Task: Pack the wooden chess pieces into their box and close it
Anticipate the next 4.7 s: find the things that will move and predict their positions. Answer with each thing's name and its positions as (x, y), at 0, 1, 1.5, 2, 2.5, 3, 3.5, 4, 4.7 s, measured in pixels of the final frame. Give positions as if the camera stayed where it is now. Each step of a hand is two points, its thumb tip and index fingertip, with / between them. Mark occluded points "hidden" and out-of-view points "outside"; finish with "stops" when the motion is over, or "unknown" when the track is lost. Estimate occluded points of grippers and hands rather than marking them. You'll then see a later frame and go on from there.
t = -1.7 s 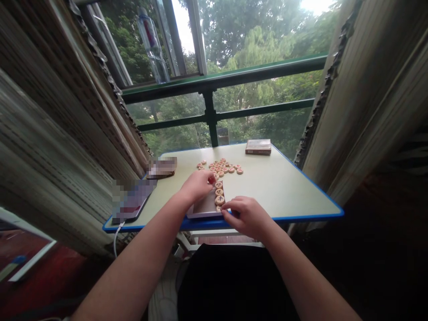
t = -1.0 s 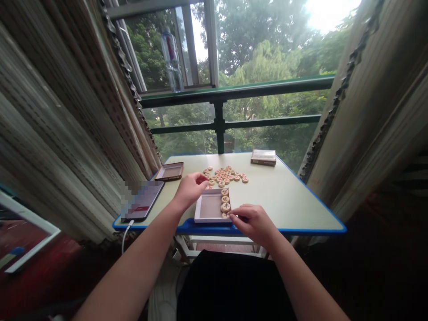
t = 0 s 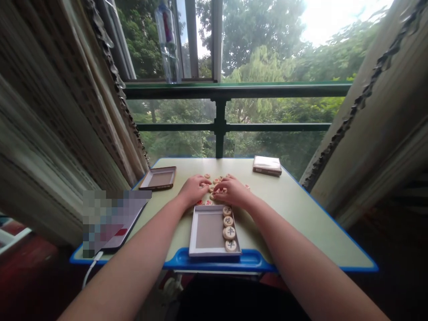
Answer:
round wooden chess piece with black chariot character: (217, 190) (228, 232) stops
left hand: (208, 186)/(212, 185) (209, 190)/(212, 191) (207, 185)/(208, 188) (205, 187)/(208, 187) (195, 186)/(206, 183) (196, 184)/(205, 182) (194, 186)/(206, 180) (205, 186)/(206, 180) (207, 187)/(204, 183)
right hand: (213, 195)/(214, 192) (234, 235)/(225, 224) (232, 231)/(223, 226) (227, 199)/(223, 196) (224, 201)/(222, 194) (227, 200)/(224, 195) (225, 200)/(224, 194) (225, 200)/(224, 196) (230, 192)/(229, 189)

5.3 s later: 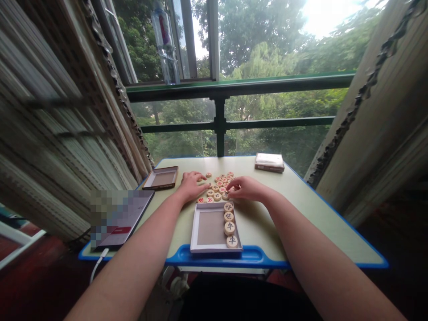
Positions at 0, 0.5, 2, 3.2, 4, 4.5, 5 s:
round wooden chess piece with black horse character: hidden hidden (225, 195) (233, 240) stops
left hand: (209, 185)/(206, 180) (204, 183)/(210, 178) (227, 201)/(225, 191) (234, 249)/(234, 241) (232, 248)/(231, 242) (234, 249)/(231, 242) (218, 222)/(219, 218)
right hand: (228, 195)/(226, 191) (228, 196)/(226, 193) (229, 200)/(227, 192) (238, 248)/(234, 237) (239, 247)/(234, 238) (239, 245)/(235, 238) (242, 236)/(236, 231)

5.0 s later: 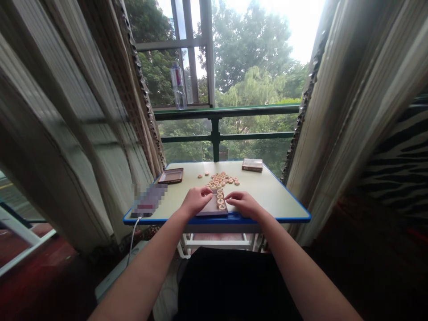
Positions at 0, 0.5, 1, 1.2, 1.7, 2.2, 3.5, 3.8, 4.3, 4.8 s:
left hand: (213, 194)/(214, 194) (218, 173)/(218, 173) (218, 174)/(219, 175) (217, 174)/(219, 174) (217, 174)/(218, 175) (217, 174)/(218, 175) (219, 175)/(219, 173) (219, 175)/(219, 173) (218, 176)/(219, 174) (215, 179)/(215, 177)
right hand: (227, 201)/(224, 201) (227, 175)/(225, 175) (224, 177)/(224, 177) (224, 177)/(224, 177) (225, 179)/(224, 177) (224, 179)/(224, 178) (219, 175)/(220, 173) (219, 175)/(220, 173) (218, 175)/(219, 174) (216, 177)/(217, 176)

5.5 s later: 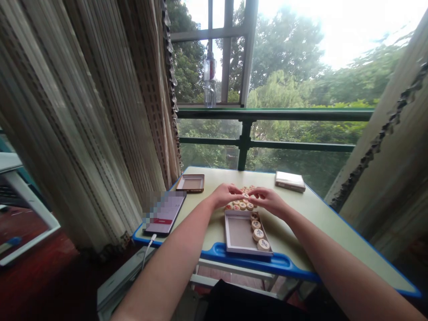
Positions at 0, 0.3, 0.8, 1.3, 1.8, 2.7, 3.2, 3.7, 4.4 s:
round wooden chess piece with black advisor character: (245, 195) (245, 196) (243, 206) (245, 213) (244, 220) stops
left hand: (245, 197)/(244, 195) (246, 200)/(244, 196) (248, 211)/(246, 205) (249, 222)/(247, 214) (248, 225)/(248, 218) (250, 227)/(242, 218) (257, 237)/(243, 227) (251, 227)/(242, 222) (240, 197)/(242, 197)
right hand: (248, 198)/(247, 197) (247, 199)/(247, 198) (249, 205)/(247, 205) (252, 199)/(250, 201) (252, 200)/(249, 202) (252, 198)/(249, 200) (250, 198)/(249, 202) (256, 193)/(254, 196) (251, 202)/(247, 201)

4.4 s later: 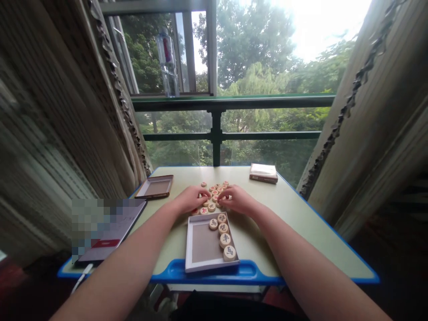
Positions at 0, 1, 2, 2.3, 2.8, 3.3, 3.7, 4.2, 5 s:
left hand: (208, 197)/(211, 196) (198, 196)/(206, 195) (203, 196)/(207, 195) (203, 196)/(208, 195) (204, 197)/(209, 196) (205, 197)/(209, 196) (203, 197)/(208, 196) (198, 197)/(207, 196) (214, 197)/(216, 193)
right hand: (219, 201)/(217, 200) (225, 205)/(222, 201) (235, 193)/(235, 191) (235, 187)/(237, 184) (235, 188)/(234, 188) (223, 208)/(217, 201) (224, 205)/(221, 203) (223, 208)/(223, 203) (218, 201)/(217, 195)

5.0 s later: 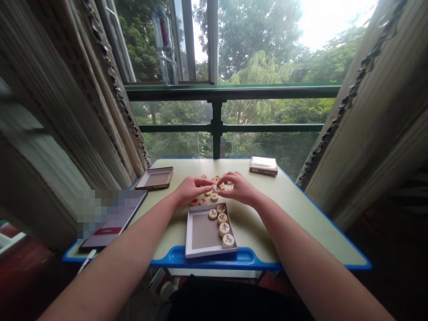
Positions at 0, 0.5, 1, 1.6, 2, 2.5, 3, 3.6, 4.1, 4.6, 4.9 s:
round wooden chess piece with black advisor character: (215, 186) (214, 183) (213, 185) (213, 185) (211, 196) (212, 211) stops
left hand: (213, 189)/(215, 185) (212, 185)/(214, 180) (212, 180)/(217, 178) (209, 186)/(212, 182) (210, 201)/(212, 193) (212, 218)/(214, 209) (211, 218)/(213, 210) (211, 200)/(210, 194) (214, 178)/(219, 176) (219, 179)/(218, 179) (220, 173)/(220, 174)
right hand: (218, 193)/(217, 187) (215, 188)/(216, 181) (212, 191)/(211, 182) (213, 189)/(214, 184) (213, 201)/(212, 194) (217, 210)/(214, 208) (215, 206)/(217, 209) (228, 178)/(226, 181) (241, 181)/(238, 180) (236, 179)/(234, 180) (236, 178)/(234, 180)

